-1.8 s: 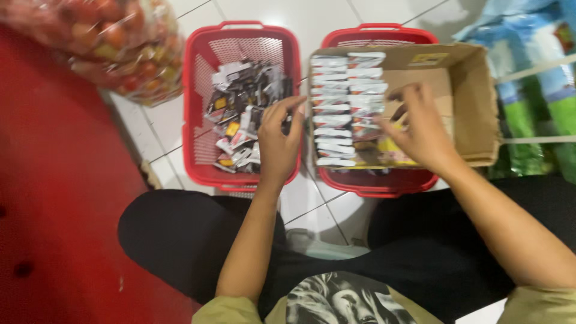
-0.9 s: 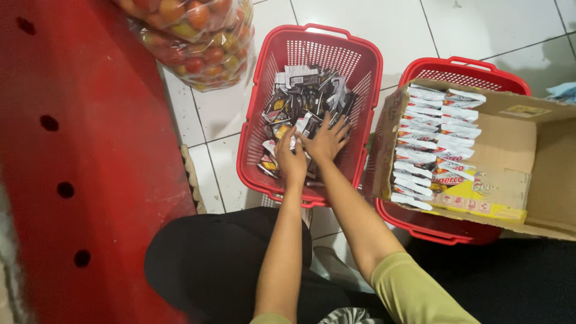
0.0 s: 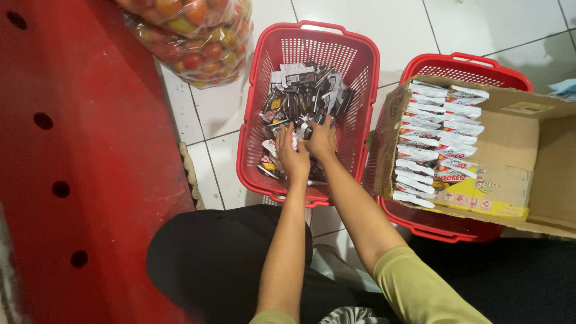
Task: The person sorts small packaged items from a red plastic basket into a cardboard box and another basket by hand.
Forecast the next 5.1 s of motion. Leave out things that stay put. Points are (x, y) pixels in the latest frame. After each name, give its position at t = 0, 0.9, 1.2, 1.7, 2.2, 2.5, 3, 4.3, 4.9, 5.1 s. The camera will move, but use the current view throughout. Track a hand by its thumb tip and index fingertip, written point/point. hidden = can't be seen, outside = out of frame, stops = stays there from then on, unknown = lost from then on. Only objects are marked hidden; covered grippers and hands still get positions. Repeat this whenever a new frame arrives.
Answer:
bunch of black and white snack packets: (308, 127) (328, 127) (521, 159) outside outside outside stops
Superco cracker packet: hidden hidden hidden hidden hidden (500, 184) (476, 159) (455, 202) (451, 189) (451, 187)
left hand: (300, 141)/(291, 124) (281, 128)/(286, 121) (413, 143)/(415, 127) (518, 184)/(508, 167) (459, 169)/(460, 159) (460, 162)/(460, 169) (464, 162)/(458, 149) (451, 211)/(473, 166) (449, 208)/(484, 161) (453, 198)/(486, 159)
right hand: (301, 143)/(310, 123) (322, 158)/(345, 125) (512, 179)/(538, 126) (564, 176)/(569, 163) outside (508, 219)/(518, 184) (495, 190)/(488, 177) (452, 213)/(480, 188) (445, 199)/(465, 177) (446, 206)/(465, 177)

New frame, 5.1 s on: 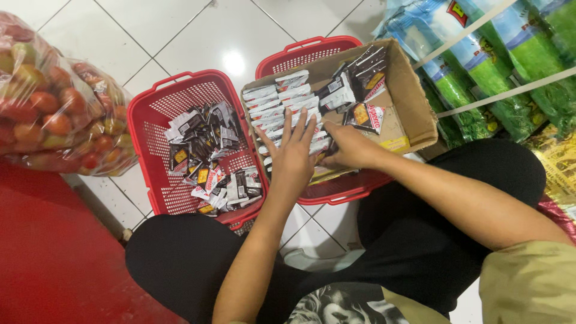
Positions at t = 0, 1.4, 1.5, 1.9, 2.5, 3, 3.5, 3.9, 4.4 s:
Superco cracker packet: (364, 117) (322, 151) (319, 153) (313, 151) (320, 157) hidden hidden hidden hidden
Superco cracker packet: (337, 92) (337, 92) (337, 92) (337, 92) (337, 92) (338, 105) (332, 132) (344, 133) (327, 163)
left hand: (318, 156)/(314, 116) (311, 158)/(302, 121) (310, 157)/(301, 121) (300, 143)/(300, 124) (314, 154)/(301, 118) (309, 142)/(296, 117) (297, 127)/(310, 117) (315, 146)/(316, 136) (310, 166)/(305, 158)
right hand: (325, 163)/(326, 133) (342, 165)/(318, 149) (327, 175)/(317, 153) (319, 174)/(309, 157) (318, 174)/(311, 121) (363, 102)/(342, 88) (349, 111)/(344, 108) (351, 142)/(340, 120) (333, 171)/(333, 156)

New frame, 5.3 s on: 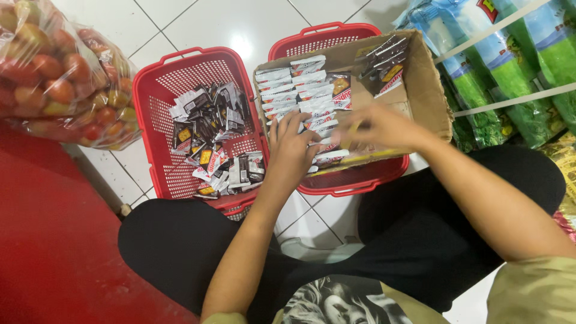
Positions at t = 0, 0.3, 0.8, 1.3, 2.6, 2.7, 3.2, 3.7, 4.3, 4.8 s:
Superco cracker packet: (340, 91) (342, 88) (366, 87) (369, 108) (326, 120) (328, 124) (328, 124) (328, 124) hidden hidden
left hand: (323, 149)/(317, 142) (325, 147)/(319, 142) (339, 163)/(337, 145) (331, 157)/(333, 147) (316, 130)/(312, 109) (315, 132)/(318, 119) (316, 134)/(319, 125) (317, 130)/(317, 119) (295, 126)/(285, 99) (289, 126)/(278, 101)
right hand: (341, 142)/(341, 135) (344, 118)/(337, 92) (384, 80)/(386, 72) (371, 106)/(384, 91) (327, 129)/(326, 116) (335, 99)/(336, 96) (331, 117)/(335, 107) (341, 104)/(346, 86) (344, 101)/(321, 111) (348, 83)/(325, 89)

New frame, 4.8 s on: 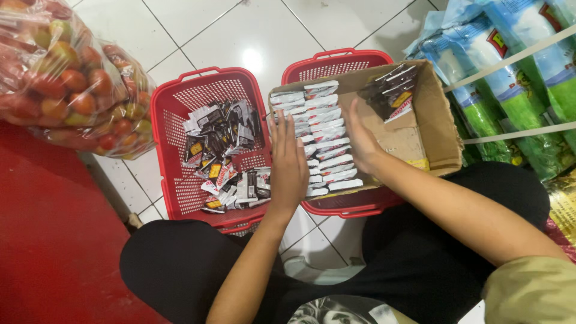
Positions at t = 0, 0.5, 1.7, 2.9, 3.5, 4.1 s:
Superco cracker packet: (399, 105) (399, 105) (393, 105) (349, 118) (331, 133) (325, 136)
left hand: (299, 142)/(289, 117) (301, 142)/(292, 117) (326, 151)/(321, 133) (332, 156)/(327, 144) (332, 160)/(329, 151) (326, 153)/(315, 141)
right hand: (358, 101)/(334, 105) (358, 91)/(330, 97) (398, 116)/(390, 83) (356, 122)/(359, 101) (336, 135)/(327, 122) (339, 137)/(332, 130)

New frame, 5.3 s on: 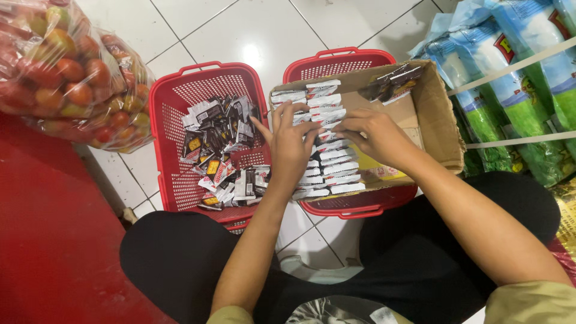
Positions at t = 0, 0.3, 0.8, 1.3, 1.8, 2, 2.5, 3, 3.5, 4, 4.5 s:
left hand: (318, 133)/(321, 129) (316, 134)/(321, 130) (301, 120)/(303, 113) (306, 139)/(297, 112) (313, 137)/(301, 109) (312, 137)/(301, 109) (306, 133)/(296, 106) (298, 134)/(285, 105) (302, 135)/(289, 106) (301, 131)/(291, 103) (310, 142)/(302, 113)
right hand: (343, 139)/(335, 130) (338, 139)/(331, 133) (340, 143)/(327, 135) (350, 115)/(346, 95) (319, 139)/(320, 105) (317, 137)/(319, 105) (322, 124)/(319, 98) (360, 91)/(348, 88) (364, 87)/(338, 88) (369, 103)/(345, 107) (366, 122)/(348, 137)

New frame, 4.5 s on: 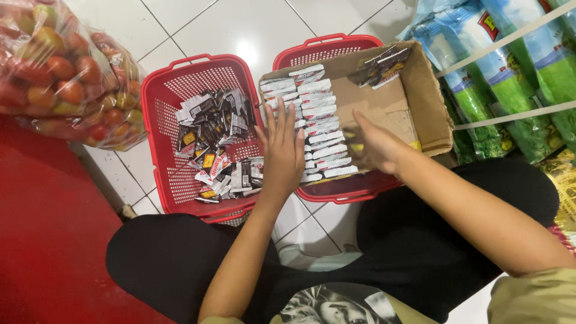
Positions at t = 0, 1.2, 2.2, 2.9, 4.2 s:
Superco cracker packet: hidden hidden (377, 90) (357, 105) (308, 125)
Superco cracker packet: hidden hidden hidden (386, 92) (347, 87)
left hand: (301, 132)/(291, 103) (313, 131)/(301, 101) (314, 144)/(310, 113) (323, 135)/(308, 107) (299, 125)/(295, 114)
right hand: (357, 110)/(341, 127) (348, 100)/(330, 103) (396, 104)/(389, 82) (378, 107)/(372, 94) (346, 95)/(352, 83)

